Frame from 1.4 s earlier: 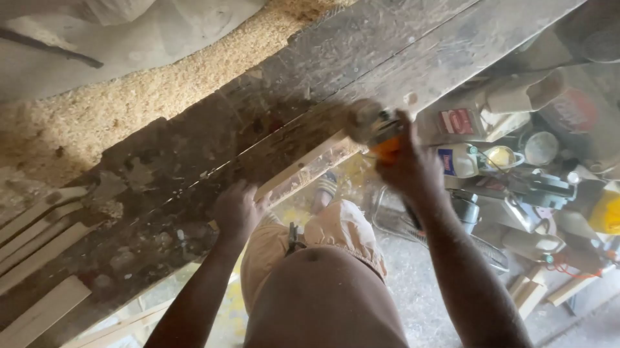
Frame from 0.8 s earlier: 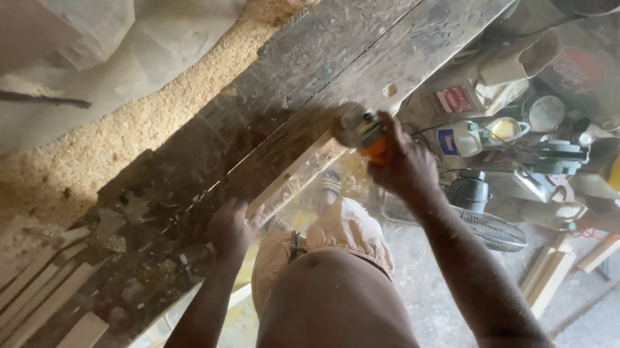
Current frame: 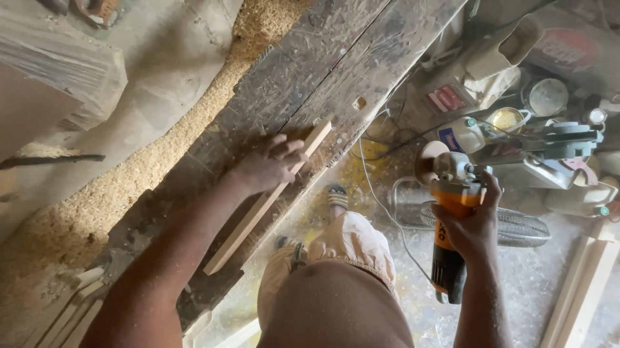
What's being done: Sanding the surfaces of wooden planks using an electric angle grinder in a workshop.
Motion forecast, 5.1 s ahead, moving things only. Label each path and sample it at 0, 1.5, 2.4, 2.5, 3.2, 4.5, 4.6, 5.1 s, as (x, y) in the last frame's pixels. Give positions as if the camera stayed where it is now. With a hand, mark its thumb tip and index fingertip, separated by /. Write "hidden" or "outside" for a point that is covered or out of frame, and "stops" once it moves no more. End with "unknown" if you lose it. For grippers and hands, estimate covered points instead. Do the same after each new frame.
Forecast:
orange and black angle grinder: (453, 215) (345, 169) (350, 151) (327, 174) (381, 154) (305, 216) (326, 195) (293, 220)
light wooden plank: (268, 196) (259, 205) (267, 191) (266, 195) (269, 192) (274, 196) stops
left hand: (280, 171)/(290, 178) (239, 230)/(234, 237) (236, 228)/(233, 233) (237, 228)/(231, 234) (245, 235)/(233, 234) (250, 229)/(236, 227) stops
right hand: (433, 204)/(486, 168) (336, 182)/(340, 132) (345, 162)/(346, 111) (326, 186)/(320, 139) (361, 157)/(384, 110) (310, 229)/(296, 187) (321, 205)/(317, 160) (296, 234)/(284, 192)

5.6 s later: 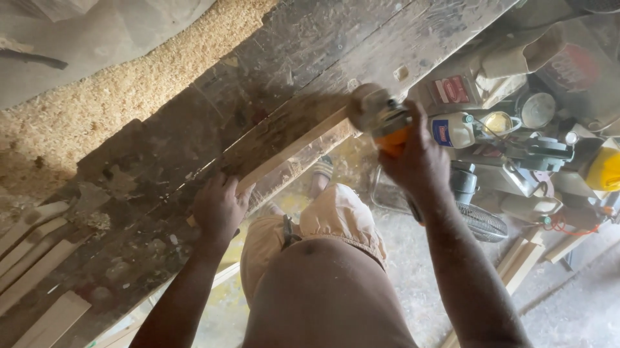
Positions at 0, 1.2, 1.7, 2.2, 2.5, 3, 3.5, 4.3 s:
orange and black angle grinder: (393, 143) (392, 163) (339, 164) (312, 174) (365, 136) (327, 157) (366, 118) (369, 115)
left hand: (251, 188)/(235, 187) (259, 194)/(233, 168) (255, 190)/(235, 168) (256, 191)/(232, 168) (253, 191)/(232, 169) (250, 192)/(232, 167) (247, 196)/(227, 166) (247, 201)/(223, 168)
right hand: (383, 155)/(406, 102) (371, 169)/(403, 125) (335, 175)/(335, 133) (316, 193)/(311, 157) (359, 152)/(364, 102) (323, 173)/(325, 133) (357, 135)/(370, 80) (362, 130)/(377, 78)

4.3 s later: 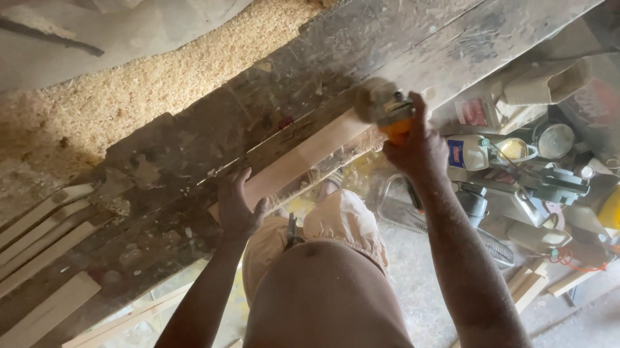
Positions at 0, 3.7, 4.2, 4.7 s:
orange and black angle grinder: (398, 131) hidden (422, 250) (398, 211)
light wooden plank: (298, 159) (54, 299) stops
light wooden plank with dark streak: (44, 257) (34, 270) (179, 219) (311, 169)
left hand: (268, 203)/(248, 167) (20, 293)/(4, 285) (170, 233)/(158, 220) (288, 191)/(274, 178)

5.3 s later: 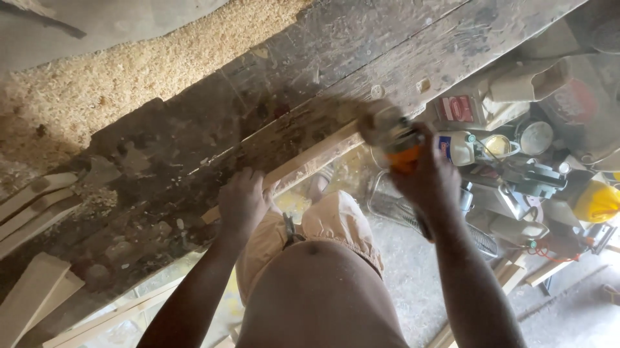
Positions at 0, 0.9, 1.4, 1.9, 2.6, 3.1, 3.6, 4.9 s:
orange and black angle grinder: (405, 159) (417, 151) (326, 200) (426, 149) (362, 177) (448, 152) (320, 175) (318, 160)
light wooden plank with dark streak: (300, 162) (303, 160) (300, 160) (298, 161) (296, 160) (293, 155) (287, 144) (288, 141)
left hand: (266, 194)/(259, 183) (266, 190)/(261, 184) (266, 187)/(260, 183) (269, 188)/(259, 185) (265, 186)/(257, 182) (269, 182)/(249, 180) (267, 178)/(247, 153) (267, 178)/(242, 147)
right hand: (390, 167)/(410, 125) (401, 160)/(427, 116) (327, 216)/(325, 171) (413, 161)/(439, 115) (359, 192)/(364, 148) (430, 153)/(470, 113) (323, 188)/(322, 146) (322, 172)/(317, 129)

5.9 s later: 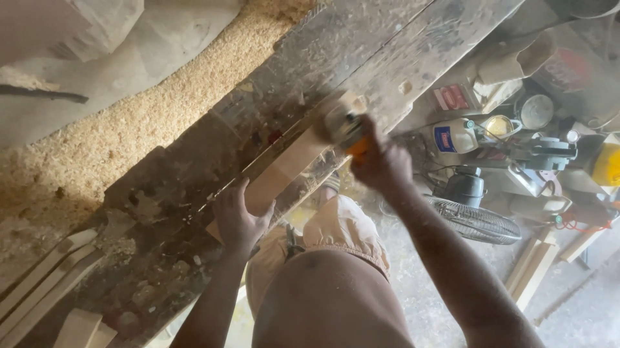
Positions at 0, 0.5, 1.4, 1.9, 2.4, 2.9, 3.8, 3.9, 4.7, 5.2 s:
orange and black angle grinder: (358, 147) (387, 127) (335, 160) (317, 174) (365, 140) (376, 202) (329, 212) (320, 213) (328, 202) (408, 137)
left hand: (272, 204)/(246, 179) (273, 203)/(247, 180) (272, 203)/(244, 178) (268, 206)/(238, 181) (268, 212)/(242, 180) (270, 208)/(255, 188) (263, 213)/(253, 211) stops
right hand: (355, 162)/(358, 121) (381, 146)/(391, 100) (339, 176)/(336, 134) (323, 189)/(311, 147) (360, 164)/(365, 119) (362, 216)/(379, 169) (328, 230)/(324, 185) (324, 232)/(315, 188) (334, 214)/(320, 174) (398, 155)/(407, 103)

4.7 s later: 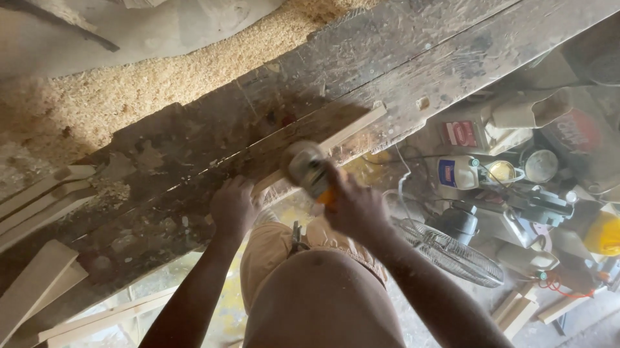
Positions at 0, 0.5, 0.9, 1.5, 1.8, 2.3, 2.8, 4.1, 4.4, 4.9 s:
orange and black angle grinder: (325, 191) (416, 146) (314, 192) (419, 142) (342, 178) (386, 153) (485, 195) (316, 194) (366, 168) (310, 191)
left hand: (259, 196)/(251, 192) (260, 198)/(250, 193) (256, 198)/(248, 195) (261, 197)/(248, 196) (260, 194)/(249, 193) (261, 193)/(247, 194) (313, 134)/(303, 121) (260, 180)/(253, 184) (262, 182)/(255, 186) (250, 180)/(247, 187)
right hand: (329, 205)/(324, 162) (403, 162)/(423, 113) (318, 210)/(314, 167) (407, 154)/(428, 107) (342, 191)/(340, 146) (384, 169)/(394, 122) (468, 187)/(518, 154) (316, 212)/(316, 167) (358, 180)/(367, 135) (314, 205)/(309, 159)

